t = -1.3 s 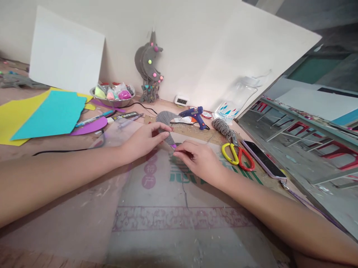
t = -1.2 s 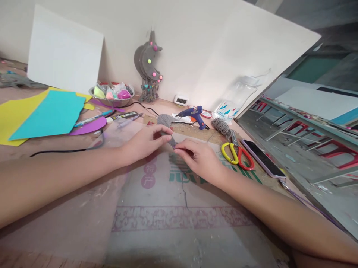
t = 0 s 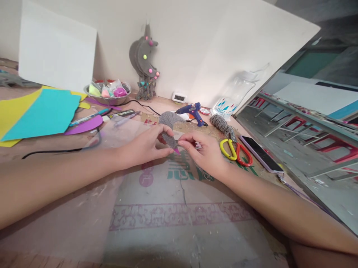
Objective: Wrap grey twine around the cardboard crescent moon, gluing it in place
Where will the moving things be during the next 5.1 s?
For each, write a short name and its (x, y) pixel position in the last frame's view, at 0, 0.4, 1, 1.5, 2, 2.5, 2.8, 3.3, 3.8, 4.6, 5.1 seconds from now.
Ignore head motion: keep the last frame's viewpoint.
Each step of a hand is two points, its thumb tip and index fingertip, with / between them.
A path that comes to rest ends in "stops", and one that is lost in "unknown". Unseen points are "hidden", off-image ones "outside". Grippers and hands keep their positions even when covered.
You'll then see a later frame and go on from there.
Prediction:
twine-wrapped crescent moon: (168, 125) (161, 114) (164, 114) (164, 115) (164, 118) (168, 121) (176, 135) (184, 125) (177, 124) (173, 122) (171, 121)
left hand: (173, 150)/(172, 138) (170, 140)/(166, 125) (173, 143)/(168, 129) (178, 150)/(169, 130) (161, 123)/(162, 135) (166, 130)/(171, 137) (176, 150)/(178, 154) (171, 146)/(178, 128) (171, 153)/(182, 138) (171, 146)/(179, 135) (171, 146)/(178, 136)
right hand: (180, 142)/(179, 143) (185, 140)/(184, 142) (186, 138)/(184, 140) (185, 139)/(184, 142) (183, 141)/(181, 143) (182, 138)/(177, 142) (177, 144)/(181, 151) (186, 132)/(187, 140) (183, 136)/(182, 143) (181, 149)/(181, 152) (182, 146)/(182, 150)

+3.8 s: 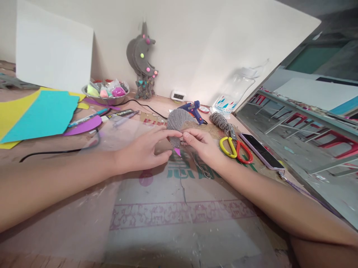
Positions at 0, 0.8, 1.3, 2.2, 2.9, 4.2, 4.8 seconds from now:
twine-wrapped crescent moon: (176, 123) (172, 121) (170, 120) (172, 122) (173, 124) (190, 123) (188, 124)
left hand: (170, 151)/(181, 136) (170, 145)/(178, 134) (170, 144)/(177, 135) (172, 137)/(175, 136) (173, 142)/(174, 139) (172, 141)/(171, 147) (166, 126)/(166, 136)
right hand: (182, 134)/(181, 141) (180, 147)/(181, 150) (181, 144)/(181, 149) (184, 135)/(179, 135) (179, 140)/(174, 142) (180, 136)/(184, 143) (181, 137)/(185, 145)

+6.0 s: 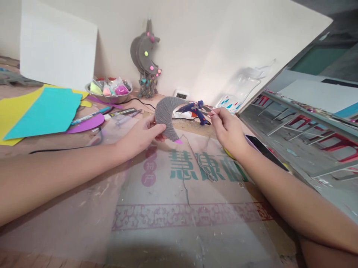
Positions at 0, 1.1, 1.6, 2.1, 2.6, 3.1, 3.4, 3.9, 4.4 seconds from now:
twine-wrapped crescent moon: (164, 114) (160, 116) stops
pink thread snips: (208, 112) (185, 141) (185, 142) (184, 143) (185, 141) (183, 146) (184, 141) stops
right hand: (213, 118)/(207, 118) (187, 146)/(188, 138) (186, 146)/(187, 140) (187, 147)/(186, 140) (186, 146)/(185, 139) (185, 150)/(184, 142) (187, 146)/(186, 138) stops

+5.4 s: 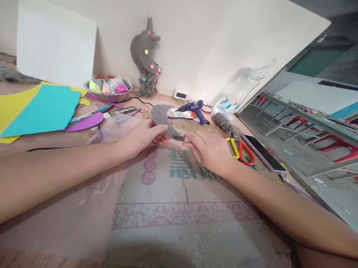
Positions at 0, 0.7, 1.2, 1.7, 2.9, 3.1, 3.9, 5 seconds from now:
twine-wrapped crescent moon: (160, 118) (161, 119) (161, 114) (165, 110) (164, 113) (163, 111) (157, 115) (157, 112)
pink thread snips: (185, 140) (184, 145) (175, 160) (178, 160) stops
left hand: (169, 127)/(170, 132) (170, 127)/(170, 133) (168, 122)/(167, 127) (169, 123)/(169, 129) (168, 123)/(167, 130) (168, 123)/(167, 130) (172, 123)/(162, 139) (170, 125)/(162, 136)
right hand: (187, 144)/(187, 137) (184, 149)/(183, 141) (178, 165)/(180, 149) (186, 139)/(184, 133) (181, 145)/(179, 135) (194, 129)/(192, 128) (183, 143)/(187, 145) (189, 115)/(192, 110)

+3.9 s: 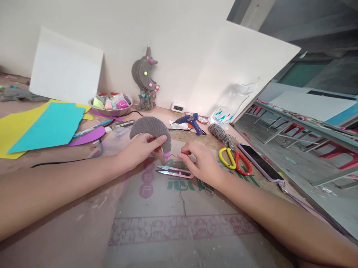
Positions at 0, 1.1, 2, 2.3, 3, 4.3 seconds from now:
twine-wrapped crescent moon: (154, 129) (154, 127) (149, 124) stops
blue hot glue gun: (189, 121) (187, 120) (196, 152) stops
right hand: (179, 155)/(183, 157) (186, 127)/(189, 122) (190, 158)/(189, 160) (187, 161)/(193, 162) (186, 161)/(192, 161) (187, 157)/(191, 155)

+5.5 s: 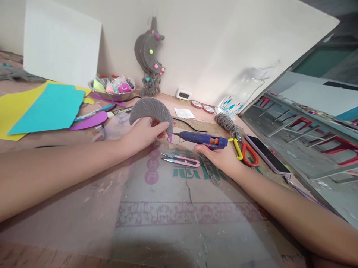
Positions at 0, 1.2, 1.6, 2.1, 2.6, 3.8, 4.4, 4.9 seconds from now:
twine-wrapped crescent moon: (154, 109) (158, 110) (159, 112) (160, 112) (162, 113) (158, 109) stops
blue hot glue gun: (202, 139) (197, 106) stops
left hand: (168, 124)/(164, 137) (172, 123)/(167, 136) (174, 126)/(169, 139) (174, 128)/(169, 142) (176, 130)/(169, 143) (172, 124)/(167, 136) stops
right hand: (194, 145)/(196, 140) (196, 111)/(200, 113) (188, 137)/(185, 133) (182, 141)/(177, 138) (182, 143)/(178, 140) (184, 137)/(182, 138) (182, 137)/(184, 132) (177, 141)/(177, 143)

